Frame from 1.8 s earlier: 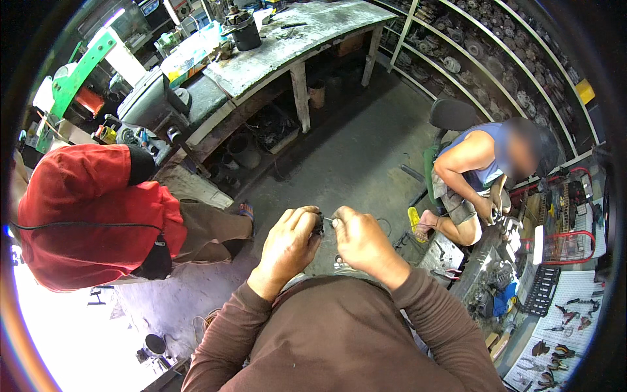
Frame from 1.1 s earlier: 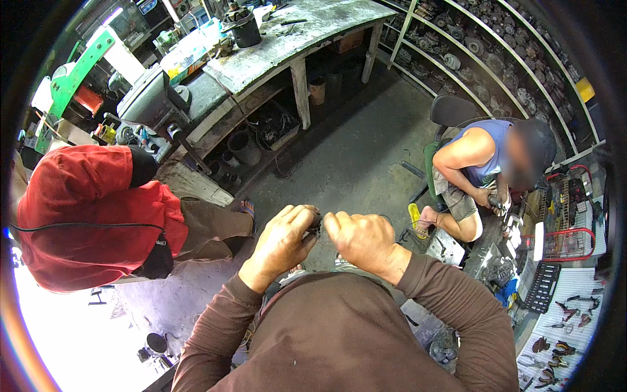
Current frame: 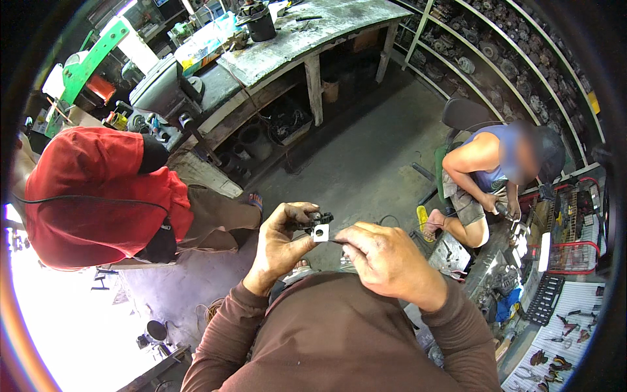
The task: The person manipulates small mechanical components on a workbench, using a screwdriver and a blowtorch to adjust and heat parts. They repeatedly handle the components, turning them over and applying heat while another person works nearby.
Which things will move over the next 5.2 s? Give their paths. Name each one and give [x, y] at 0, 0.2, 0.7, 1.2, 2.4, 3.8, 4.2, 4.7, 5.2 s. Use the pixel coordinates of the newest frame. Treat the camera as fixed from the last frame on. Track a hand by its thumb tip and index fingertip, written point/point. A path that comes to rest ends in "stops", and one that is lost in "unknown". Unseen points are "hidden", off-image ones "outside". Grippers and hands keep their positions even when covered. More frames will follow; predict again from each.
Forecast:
black alternator brush holder with metal tab: [316, 224] [321, 229] [323, 235] [324, 235] [311, 240] [306, 240] [303, 237] [293, 237] [313, 232]
small thin file with light blue handle: [333, 241] [334, 241] [338, 242] hidden [318, 236] [313, 236] [310, 236] hidden hidden
left hand: [322, 238]/[307, 220] [326, 246]/[307, 226] [331, 255]/[310, 233] [332, 253]/[313, 234] [307, 250]/[305, 237] [300, 244]/[298, 240] [298, 244]/[297, 241] [297, 249]/[293, 231] [319, 244]/[303, 232]
right hand: [345, 247]/[339, 239] [334, 249]/[326, 233] [348, 251]/[347, 240] [348, 248]/[349, 237] [327, 239]/[326, 233] [317, 237]/[317, 233] [316, 237]/[316, 249] [317, 247]/[315, 237] [331, 240]/[334, 234]

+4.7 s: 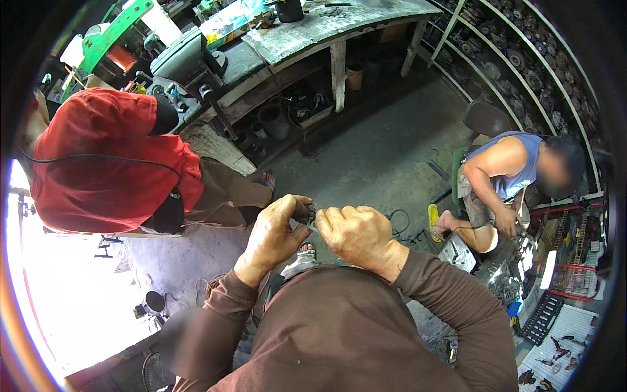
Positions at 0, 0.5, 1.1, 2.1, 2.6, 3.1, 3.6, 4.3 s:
black alternator brush holder with metal tab: [305, 215] [325, 212] [310, 212] [312, 202] [317, 202] [311, 192] [313, 197] [315, 202]
small thin file with light blue handle: hidden hidden [323, 216] [322, 204] hidden hidden hidden hidden
left hand: [307, 227]/[305, 208] [331, 225]/[316, 210] [317, 228]/[294, 209] [314, 211]/[300, 203] [311, 207]/[308, 201] [315, 200]/[303, 189] [310, 206]/[303, 197] [325, 214]/[307, 201]
right hand: [328, 228]/[327, 217] [344, 221]/[347, 215] [336, 226]/[331, 208] [328, 209]/[328, 201] [330, 207]/[330, 196] [329, 203]/[325, 187] [327, 198]/[327, 189] [343, 218]/[329, 196]

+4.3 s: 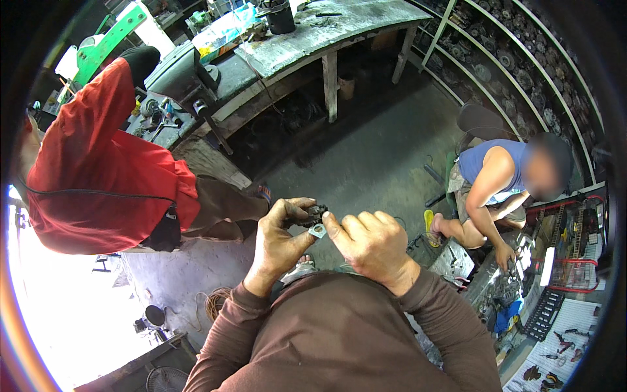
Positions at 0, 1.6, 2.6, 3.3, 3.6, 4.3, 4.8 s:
right hand: [341, 233]/[326, 213] [340, 244]/[328, 221] [332, 222]/[332, 217] [331, 218]/[333, 219] [333, 226]/[331, 212] [344, 238]/[337, 224] [337, 238]/[336, 225]

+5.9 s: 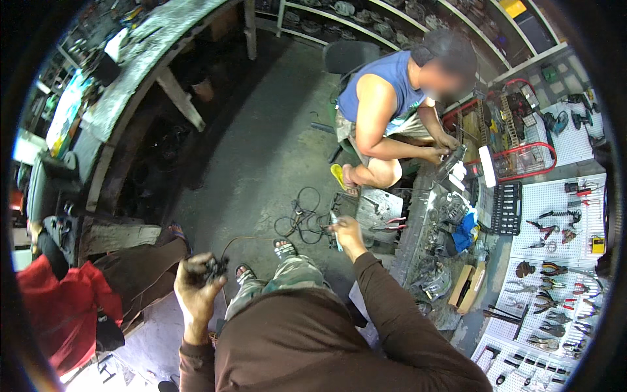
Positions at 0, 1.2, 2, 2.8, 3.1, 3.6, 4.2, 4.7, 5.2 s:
black alternator brush holder with metal tab: [215, 269] [165, 325] outside [92, 372] [85, 366] [80, 362] [72, 351] [75, 355] [90, 382]
left hand: [224, 279]/[202, 271] [178, 333]/[157, 334] outside [90, 376]/[90, 370] [83, 368]/[84, 365] [77, 361]/[77, 359] [71, 351]/[71, 348] [74, 357]/[73, 352] [91, 387]/[89, 382]
right hand: [333, 225]/[332, 220] [288, 229]/[288, 228] [211, 284]/[214, 277] [162, 316]/[164, 312] [104, 342]/[103, 339] [74, 327]/[74, 325] [67, 346]/[67, 345] [79, 343]/[79, 340] [73, 348]/[73, 346]

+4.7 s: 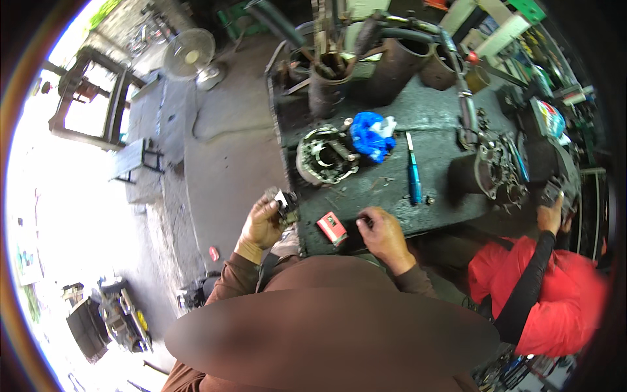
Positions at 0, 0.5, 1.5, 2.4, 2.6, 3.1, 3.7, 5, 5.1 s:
black alternator brush holder with metal tab: [283, 205] [225, 265] [197, 252] [220, 219] [220, 221] [201, 195] [173, 230] [345, 212] [345, 209]
tiny coil spring: hidden hidden hidden hidden hidden hidden [238, 241] [357, 209] [357, 206]
left hand: [271, 201]/[279, 191] [215, 268]/[217, 254] [207, 260]/[203, 254] [221, 227]/[224, 223] [223, 231]/[224, 225] [213, 212]/[202, 201] [195, 241]/[177, 219] [335, 197]/[346, 195] [335, 194]/[346, 193]
right hand: [361, 220]/[363, 216] [365, 223]/[365, 220] [270, 212]/[274, 212] [301, 182]/[306, 180] [293, 181]/[298, 182] [242, 207]/[244, 212] [236, 245]/[236, 240] [357, 218]/[360, 205] [358, 216]/[360, 203]

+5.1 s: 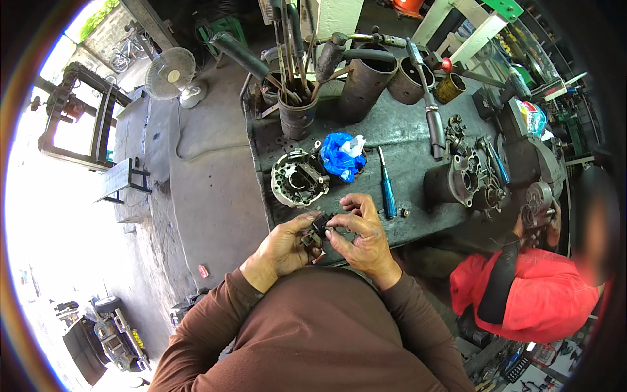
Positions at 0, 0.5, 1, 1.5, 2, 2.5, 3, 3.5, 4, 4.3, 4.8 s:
black alternator brush holder with metal tab: [316, 230] [313, 226] [309, 225] [306, 225] [339, 217] stops
carbon brush with copper lead: hidden [355, 195] [359, 197] [362, 197] [376, 243] [361, 234] [337, 230] [339, 229] [339, 234] [338, 237] [336, 226]
left hand: [308, 216]/[319, 213] [304, 214]/[314, 217] [296, 213]/[302, 221] [293, 215]/[303, 219] [340, 217]/[334, 208] [339, 233]/[329, 219] [337, 228]/[332, 235] [333, 243]/[331, 251] [333, 248]/[330, 254] [333, 250]/[331, 252] [334, 233]/[334, 235]
right hand: [329, 237]/[330, 224] [349, 231]/[351, 211] [365, 202]/[365, 194] [368, 198]/[369, 198] [378, 231]/[376, 232] [368, 226]/[366, 233] [343, 217]/[341, 221] [365, 207]/[350, 208] [353, 208]/[343, 215] [348, 210]/[345, 218] [338, 251]/[338, 241]

